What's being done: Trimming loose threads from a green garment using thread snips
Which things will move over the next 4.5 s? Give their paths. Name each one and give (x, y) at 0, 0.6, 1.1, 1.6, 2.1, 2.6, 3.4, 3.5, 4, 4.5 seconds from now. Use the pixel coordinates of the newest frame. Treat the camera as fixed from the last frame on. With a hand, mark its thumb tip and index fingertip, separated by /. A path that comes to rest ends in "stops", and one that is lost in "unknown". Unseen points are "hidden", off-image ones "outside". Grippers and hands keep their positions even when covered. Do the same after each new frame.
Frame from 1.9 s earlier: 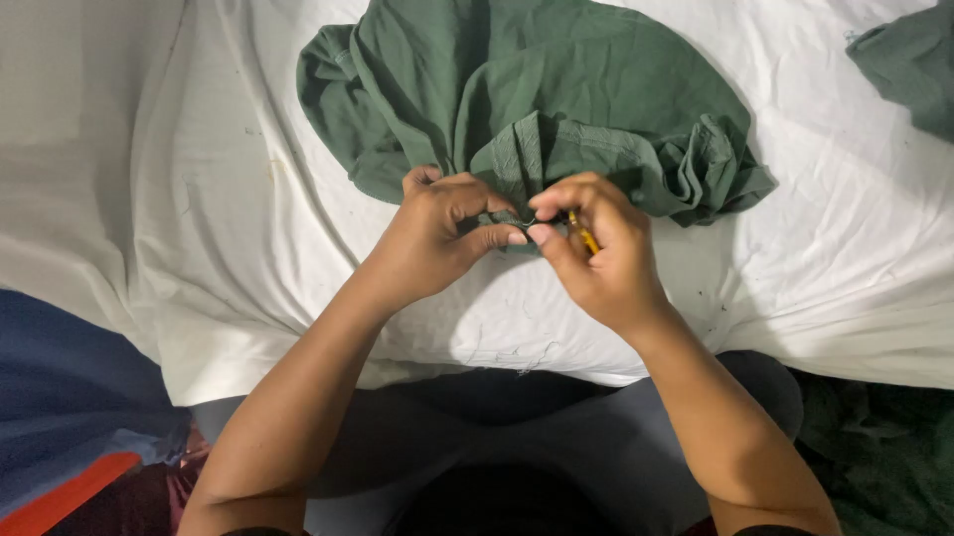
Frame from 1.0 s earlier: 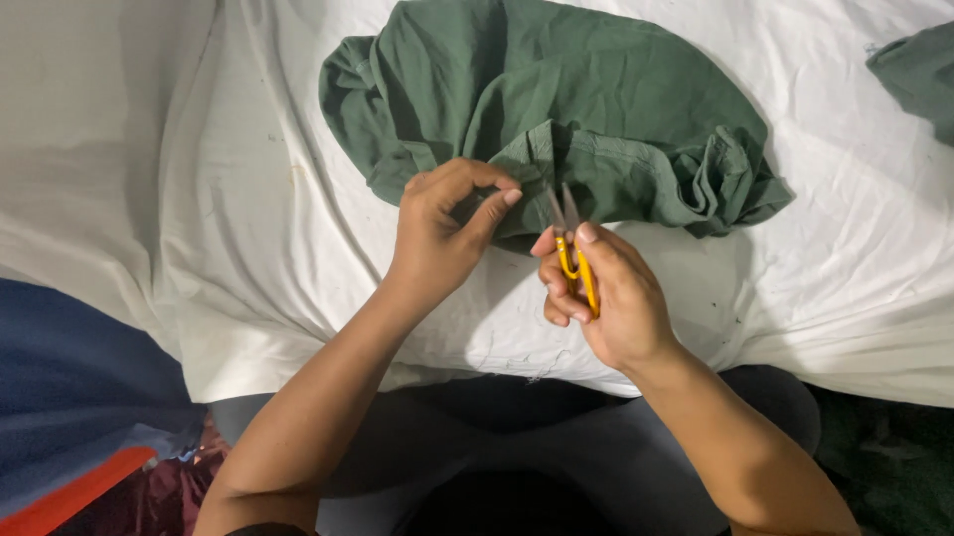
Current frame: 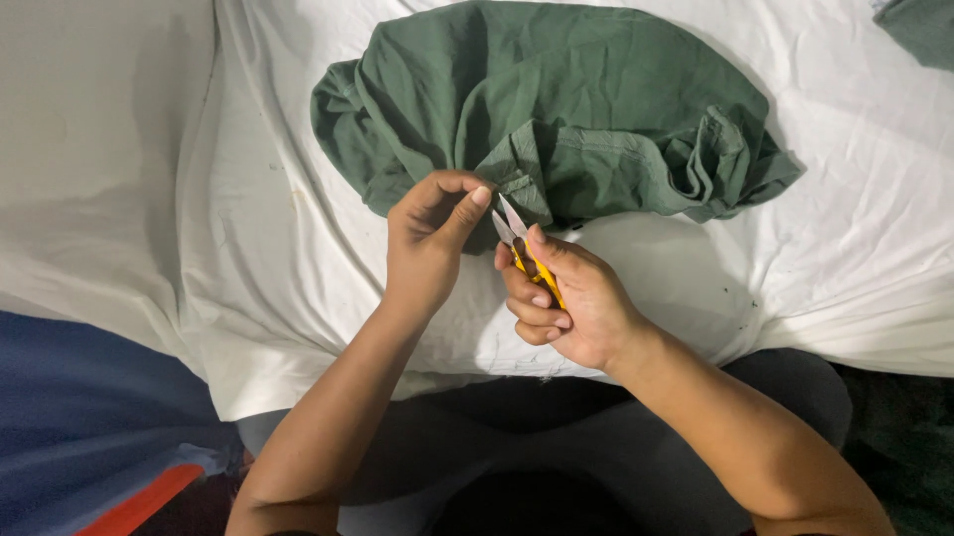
green garment: (549, 116) (557, 111) (556, 113) (541, 115) (533, 116) (531, 114) (526, 116) stops
yellow thread snips: (526, 253) (532, 253) (600, 222) (590, 209) (582, 218) (608, 207) (603, 203) (599, 206) (593, 207) (593, 219)
left hand: (485, 191)/(486, 188) (497, 200)/(497, 198) (486, 192)/(485, 202) (515, 274)/(520, 207) (527, 249)/(516, 227) (512, 235)/(513, 203) (516, 230)/(520, 206) (517, 232)/(525, 190) (533, 244)/(529, 233) (514, 218)/(522, 206)
right hand: (535, 226)/(498, 260) (535, 225)/(504, 256) (617, 193)/(574, 204) (570, 233)/(568, 227) (550, 252)/(549, 213) (560, 221)/(569, 200) (578, 207)/(572, 214) (574, 209)/(569, 213) (566, 210)/(561, 211) (545, 236)/(555, 197)

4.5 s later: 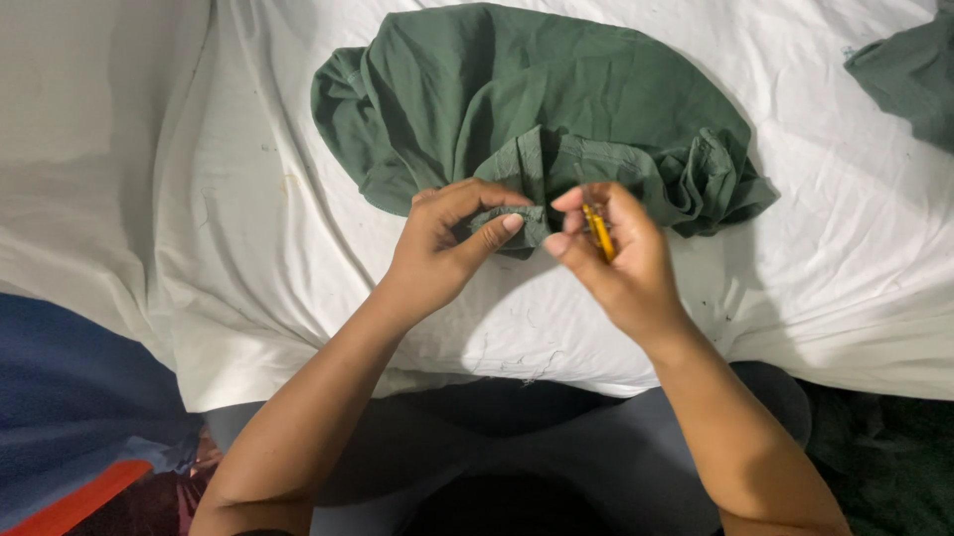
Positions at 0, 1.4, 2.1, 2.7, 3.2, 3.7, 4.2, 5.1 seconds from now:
yellow thread snips: (598, 226) hidden (535, 247) (626, 201) (589, 206) (603, 216) (585, 228) (573, 253)
left hand: (525, 218)/(533, 208) (495, 200)/(492, 202) (494, 202)/(498, 208) (540, 301)/(539, 307) (521, 254)/(521, 209) (526, 239)/(527, 192) (513, 220)/(516, 215) (541, 239)/(545, 221)
right hand: (550, 239)/(561, 202) (556, 247)/(528, 262) (540, 234)/(524, 254) (640, 183)/(599, 186) (558, 230)/(561, 214) (557, 235)/(569, 210) (548, 237)/(554, 220) (555, 225)/(555, 231)

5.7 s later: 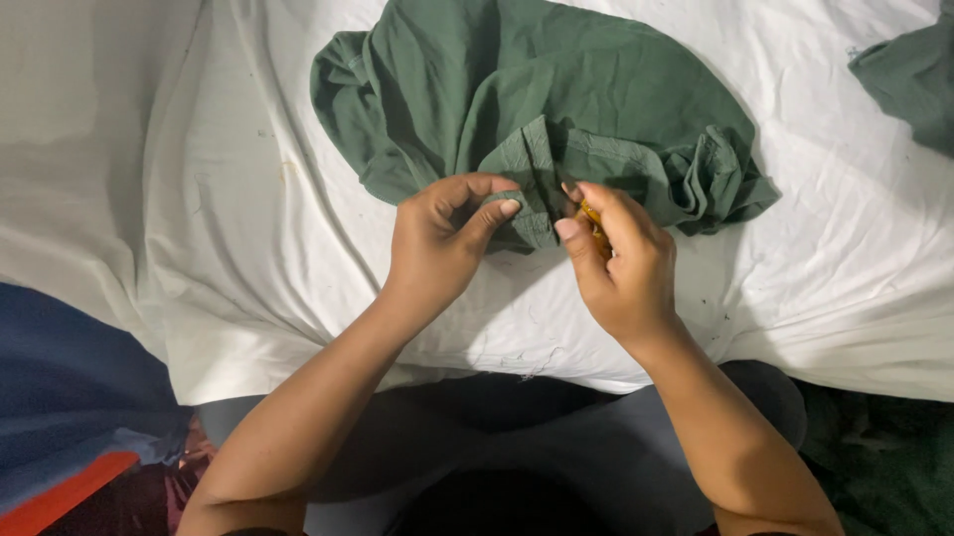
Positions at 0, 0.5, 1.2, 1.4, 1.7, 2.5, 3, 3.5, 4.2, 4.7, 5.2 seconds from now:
yellow thread snips: (587, 217) (560, 224) (565, 221) (559, 225) (570, 220) (559, 228) (559, 228) (574, 217) (589, 220) (604, 205) (570, 246)
left hand: (517, 203)/(513, 188) (514, 194)/(507, 184) (513, 195)/(505, 187) (511, 195)/(504, 185) (515, 193)/(508, 180) (514, 196)/(507, 183) (514, 195)/(509, 183) (514, 193)/(506, 182) (511, 195)/(522, 197) (526, 242)/(528, 217) (529, 204)/(543, 215)
right hand: (569, 214)/(577, 187) (548, 227)/(552, 201) (556, 226)/(561, 202) (547, 231)/(554, 203) (555, 222)/(565, 196) (548, 232)/(554, 208) (550, 229)/(551, 213) (561, 224)/(568, 198) (553, 222)/(561, 209) (566, 209)/(573, 199) (550, 222)/(552, 217)

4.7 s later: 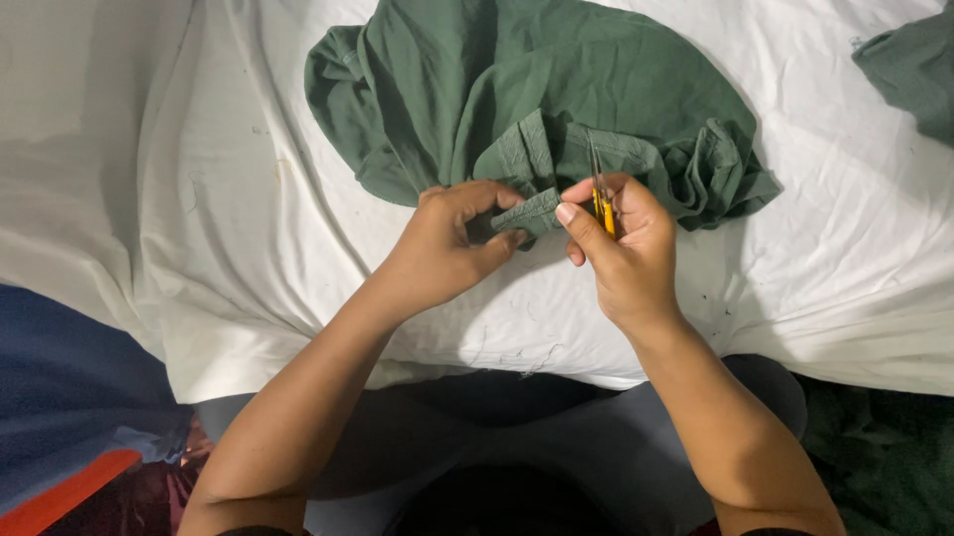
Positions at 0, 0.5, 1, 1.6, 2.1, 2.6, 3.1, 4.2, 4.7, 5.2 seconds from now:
yellow thread snips: (602, 201) (567, 242) (570, 229) (573, 217) (542, 214) (541, 212) (541, 212) (544, 212) (543, 213) (587, 215)
left hand: (523, 238)/(525, 213) (526, 200)/(540, 212) (541, 224)/(559, 172) (506, 182)/(513, 174) (496, 180)/(504, 177) (498, 179)/(505, 180) (502, 180)/(509, 182) (500, 181)/(509, 177) (502, 179)/(511, 177) (532, 227)/(509, 151)
right hand: (563, 205)/(571, 195) (547, 219)/(549, 213) (553, 211)/(554, 216) (561, 211)/(556, 191) (537, 222)/(538, 194) (536, 221)/(537, 195) (536, 221)/(536, 197) (541, 222)/(542, 196) (543, 219)/(541, 200) (554, 214)/(567, 196)

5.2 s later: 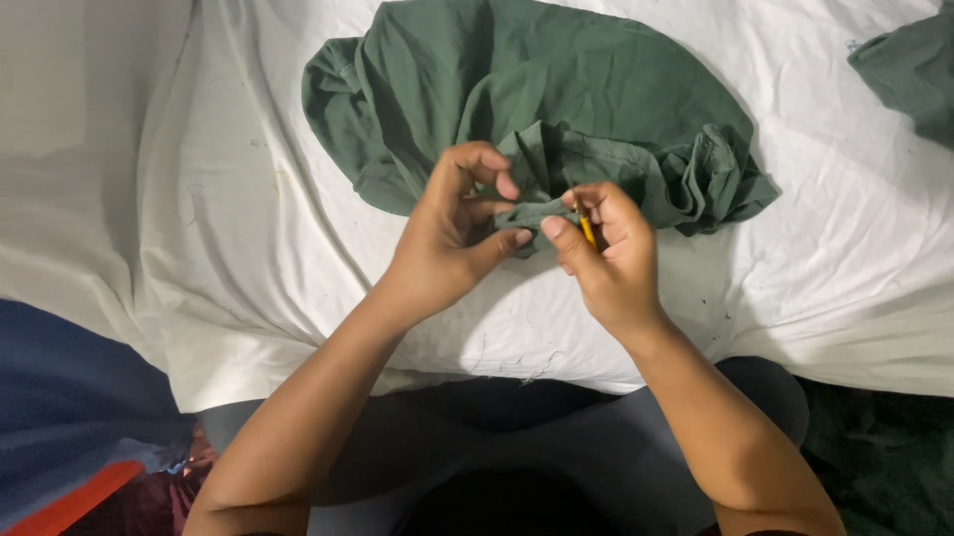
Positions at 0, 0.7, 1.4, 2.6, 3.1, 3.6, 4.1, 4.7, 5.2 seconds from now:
green garment: (534, 116) (538, 116) (535, 117) (536, 119) (552, 119) (550, 135) (544, 142) (545, 136) (556, 124)
yellow thread snips: (584, 223) (635, 187) (589, 245) (652, 200) (688, 165) (642, 189) (641, 195) (676, 173) (701, 199)
left hand: (529, 237)/(505, 162) (498, 208)/(498, 192) (495, 213)/(476, 148) (455, 191)/(448, 184) (343, 125)/(329, 105) (324, 131)/(315, 98) (495, 214)/(508, 173) (356, 184)/(367, 139) (538, 218)/(542, 204)
right hand: (552, 223)/(564, 205) (605, 192)/(608, 183) (553, 240)/(557, 230) (621, 192)/(604, 186) (648, 162)/(669, 127) (597, 206)/(601, 190) (604, 183)/(610, 177) (650, 183)/(675, 167) (664, 207)/(667, 175)

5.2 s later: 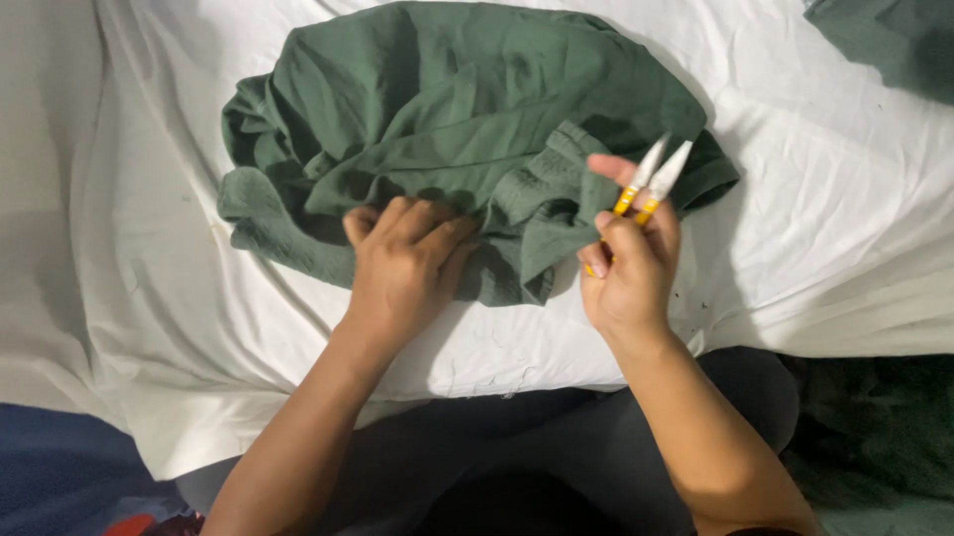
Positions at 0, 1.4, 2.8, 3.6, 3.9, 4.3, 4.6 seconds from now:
green garment: (474, 141) (451, 137) stops
yellow thread snips: (639, 199) (561, 241) (544, 221) (531, 257) (580, 225) (523, 240) (506, 260)
left hand: (472, 243)/(473, 228) (454, 224)/(462, 210) (470, 222)/(450, 193) (489, 242)/(464, 197) (485, 231)/(478, 206) (473, 224)/(468, 205) (448, 209)/(451, 205)
right hand: (602, 213)/(602, 177) (514, 241)/(526, 209) (503, 217)/(508, 201) (491, 228)/(490, 219) (529, 208)/(527, 213) (534, 228)/(493, 228) (515, 242)/(476, 252)

